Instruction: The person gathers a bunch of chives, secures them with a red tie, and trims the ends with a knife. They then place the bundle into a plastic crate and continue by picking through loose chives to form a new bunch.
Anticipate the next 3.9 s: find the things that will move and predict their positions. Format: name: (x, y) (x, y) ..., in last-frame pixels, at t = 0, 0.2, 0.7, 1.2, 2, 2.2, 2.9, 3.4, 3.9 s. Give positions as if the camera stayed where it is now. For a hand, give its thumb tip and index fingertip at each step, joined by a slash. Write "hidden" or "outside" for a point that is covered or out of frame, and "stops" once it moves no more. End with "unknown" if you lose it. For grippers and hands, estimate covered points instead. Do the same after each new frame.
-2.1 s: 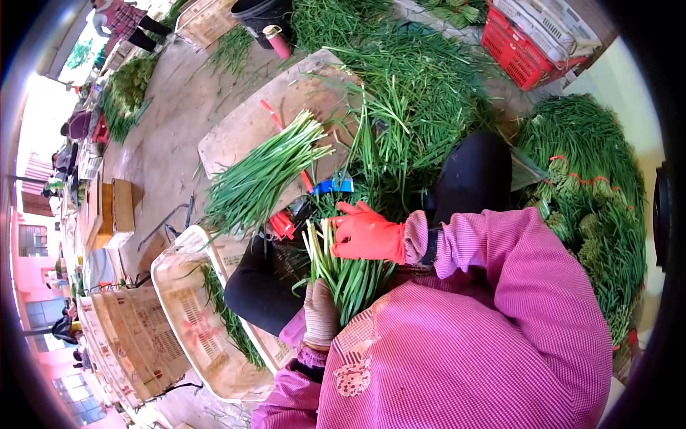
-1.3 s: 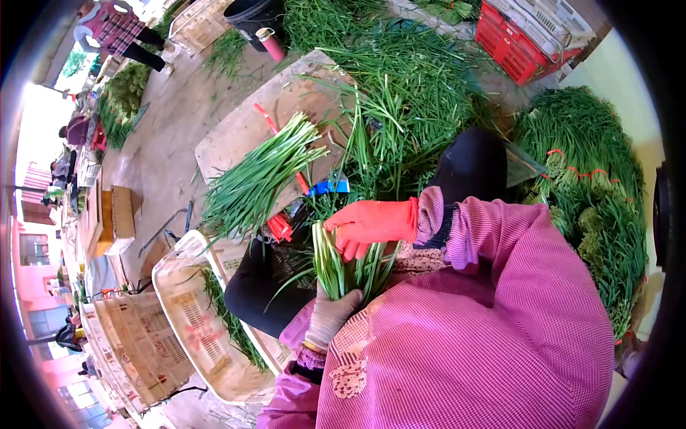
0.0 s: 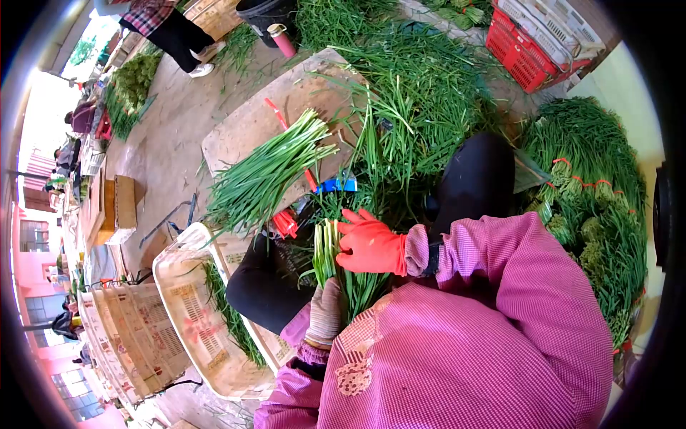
right hand: (341, 259)/(350, 251) (348, 236)/(351, 231) (364, 215)/(365, 189) (357, 234)/(362, 230) (364, 248)/(375, 240) (365, 253)/(368, 247) (349, 239)/(348, 222) (350, 244)/(343, 220) (344, 248)/(350, 242)

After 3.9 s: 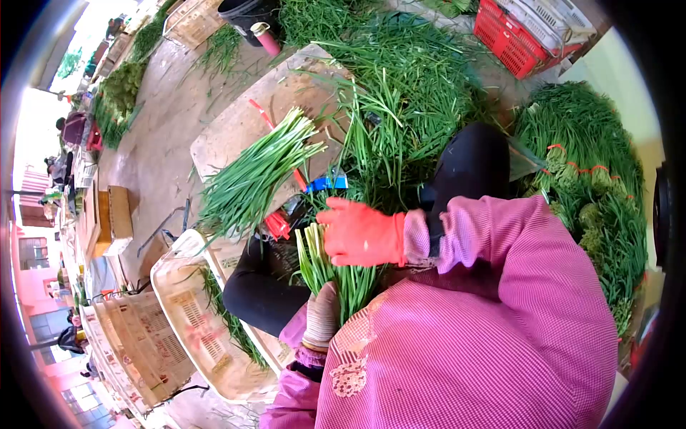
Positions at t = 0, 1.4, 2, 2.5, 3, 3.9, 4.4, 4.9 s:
large bunch of chives: (341, 279) (337, 269) (331, 272) (328, 271) (327, 272) (325, 281) (314, 189) (247, 211)
left hand: (327, 280)/(340, 270) (341, 289)/(337, 272) (327, 290)/(326, 275) (328, 290)/(326, 274) (328, 291)/(325, 274) (322, 300)/(344, 277) (191, 256)/(157, 231) (273, 182)/(204, 185)
right hand: (336, 249)/(341, 242) (355, 194)/(356, 174) (383, 227)/(414, 215) (356, 236)/(362, 244) (360, 204)/(367, 232) (283, 246)/(276, 251) (216, 92)/(218, 90) (160, 195)/(160, 178)

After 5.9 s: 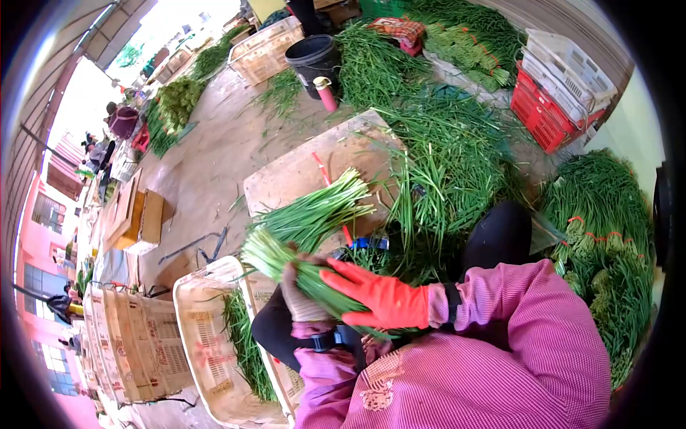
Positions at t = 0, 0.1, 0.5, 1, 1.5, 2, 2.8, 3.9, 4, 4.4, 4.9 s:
large bunch of chives: (313, 281) (293, 286) (191, 223) (318, 218) (320, 215) (302, 214) stops
small handful of chive stalks: hidden hidden hidden hidden (410, 191) (423, 172) (434, 224) (428, 235) (429, 239) (418, 242) (414, 246)
left hand: (290, 265)/(295, 242) (248, 263)/(252, 240) (204, 202)/(192, 191) (335, 205)/(332, 179) (337, 213)/(320, 173) (344, 186)/(336, 163) (398, 181)/(408, 170) (410, 221)/(414, 213) (425, 218)/(432, 212) (416, 219)/(417, 218) (411, 232)/(417, 239)
right hand: (348, 314)/(328, 269) (372, 319)/(351, 287) (394, 242)/(397, 239) (381, 230)/(389, 232) (411, 179)/(422, 186) (455, 172)/(463, 175) (443, 187)/(432, 165) (439, 169)/(431, 176) (428, 173)/(421, 178) (423, 215)/(422, 223) (434, 197)/(424, 203)

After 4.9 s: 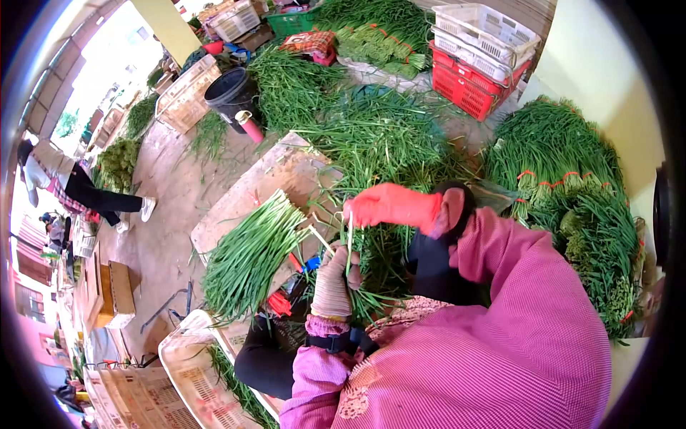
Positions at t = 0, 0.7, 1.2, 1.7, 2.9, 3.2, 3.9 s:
small handful of chive stalks: (348, 260) (362, 263) (346, 255) (348, 261) (343, 270) (358, 271) (346, 179)
left hand: (342, 246)/(351, 252) (340, 248)/(348, 233) (345, 246)/(352, 234) (350, 253)/(351, 240) (343, 264)/(351, 261) (361, 270)/(364, 261) (336, 319)/(333, 312)
right hand: (354, 207)/(348, 215) (346, 203)/(340, 214) (335, 205)/(331, 201) (338, 247)/(344, 239) (343, 226)/(341, 233) (346, 240)/(348, 250) (366, 85)/(366, 101)

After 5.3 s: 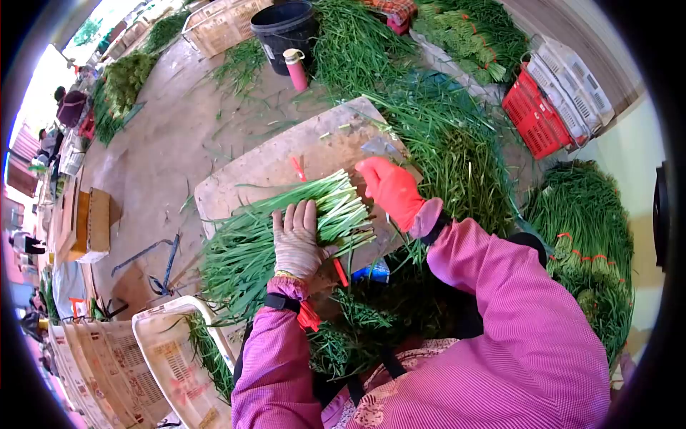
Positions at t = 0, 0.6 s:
left hand: (331, 246)/(310, 199) (337, 259)/(313, 203)
right hand: (362, 166)/(364, 167) (345, 243)/(351, 257)

